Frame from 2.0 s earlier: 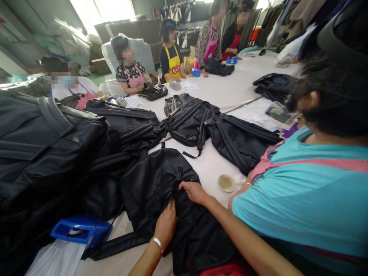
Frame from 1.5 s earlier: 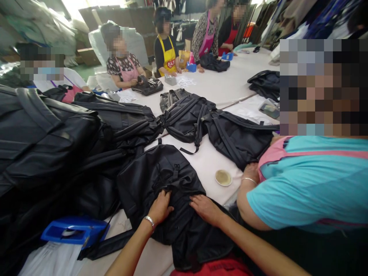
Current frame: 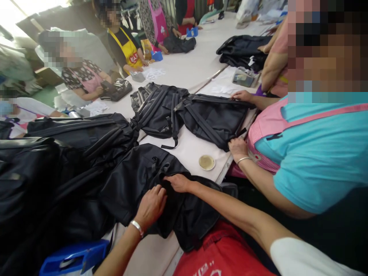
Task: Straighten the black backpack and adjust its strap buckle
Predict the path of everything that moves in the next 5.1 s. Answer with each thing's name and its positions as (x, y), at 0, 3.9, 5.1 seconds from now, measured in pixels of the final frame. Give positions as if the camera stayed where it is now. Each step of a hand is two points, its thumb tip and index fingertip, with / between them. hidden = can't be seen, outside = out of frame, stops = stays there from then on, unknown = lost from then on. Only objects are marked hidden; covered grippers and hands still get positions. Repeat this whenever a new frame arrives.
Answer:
black backpack with front buckles: (158, 192) (149, 179) (147, 184)
left hand: (163, 194)/(163, 191) (152, 205)/(153, 202) (135, 201)/(136, 193)
right hand: (172, 183)/(162, 181) (161, 183)/(161, 179) (150, 211)/(155, 207)

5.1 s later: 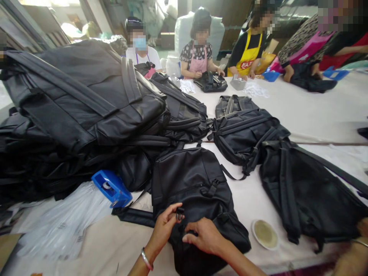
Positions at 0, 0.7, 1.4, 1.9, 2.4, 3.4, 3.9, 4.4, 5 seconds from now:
black backpack with front buckles: (195, 205) (198, 211) (195, 209) (194, 209) (194, 212) (199, 206) (204, 208) (203, 208) (201, 204)
left hand: (179, 215)/(181, 204) (184, 229)/(187, 218) (182, 234)/(188, 225) (181, 236)/(189, 228) (176, 228)/(188, 221) (217, 194)/(214, 190) (227, 213)/(230, 210) (225, 220)/(229, 215) (225, 219)/(229, 215)
right hand: (185, 239)/(187, 236) (197, 246)/(200, 250) (194, 244)/(199, 248) (192, 241)/(196, 244) (194, 252)/(199, 251) (252, 246)/(244, 233) (246, 263)/(243, 252) (240, 243)/(234, 238) (244, 238)/(236, 241)

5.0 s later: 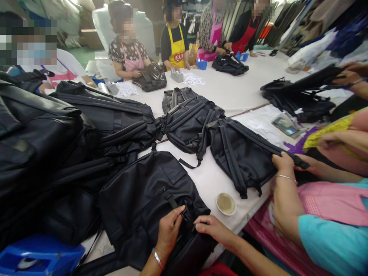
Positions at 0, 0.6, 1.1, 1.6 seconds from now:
right hand: (196, 227)/(194, 230) (197, 223)/(197, 228) (196, 222)/(196, 227) (191, 220)/(193, 226)

